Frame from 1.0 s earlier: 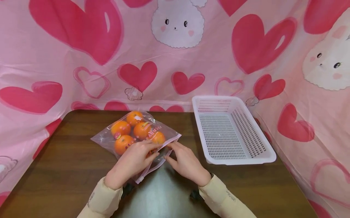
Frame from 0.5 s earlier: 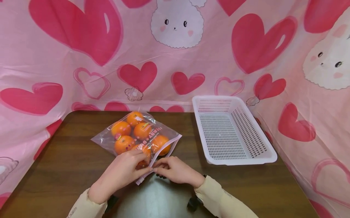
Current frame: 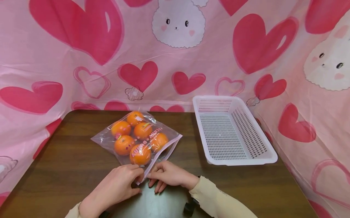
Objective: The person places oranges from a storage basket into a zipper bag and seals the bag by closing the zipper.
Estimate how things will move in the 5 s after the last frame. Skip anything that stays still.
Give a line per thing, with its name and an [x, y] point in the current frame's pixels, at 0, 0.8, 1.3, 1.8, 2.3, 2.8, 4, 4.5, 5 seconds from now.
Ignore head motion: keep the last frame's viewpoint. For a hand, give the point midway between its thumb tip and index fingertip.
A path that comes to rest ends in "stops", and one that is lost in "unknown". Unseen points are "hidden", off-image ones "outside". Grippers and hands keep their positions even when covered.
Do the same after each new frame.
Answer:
clear zipper bag of oranges: [138, 140] [138, 139] [137, 138] [139, 138] [139, 138] [139, 139] [132, 153] stops
left hand: [140, 189] [141, 178] [143, 172] [141, 177] [138, 179] [142, 170] [153, 185] [152, 172] [148, 153]
right hand: [147, 180] [139, 175] [142, 170] [156, 157] [167, 144] [165, 143] [169, 127] [161, 136] [160, 152]

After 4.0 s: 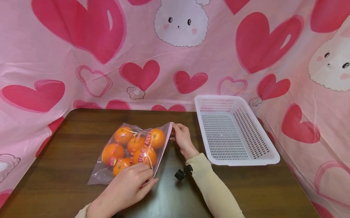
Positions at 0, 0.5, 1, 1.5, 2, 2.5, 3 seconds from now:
clear zipper bag of oranges: [133, 153] [132, 153] [133, 152] [132, 152] [132, 151] [134, 140] [136, 138]
left hand: [154, 185] [153, 171] [150, 152] [117, 132] [115, 131] [104, 136] [109, 141]
right hand: [171, 126] [162, 135] [161, 151] [160, 162] [163, 169] [165, 135] [155, 140]

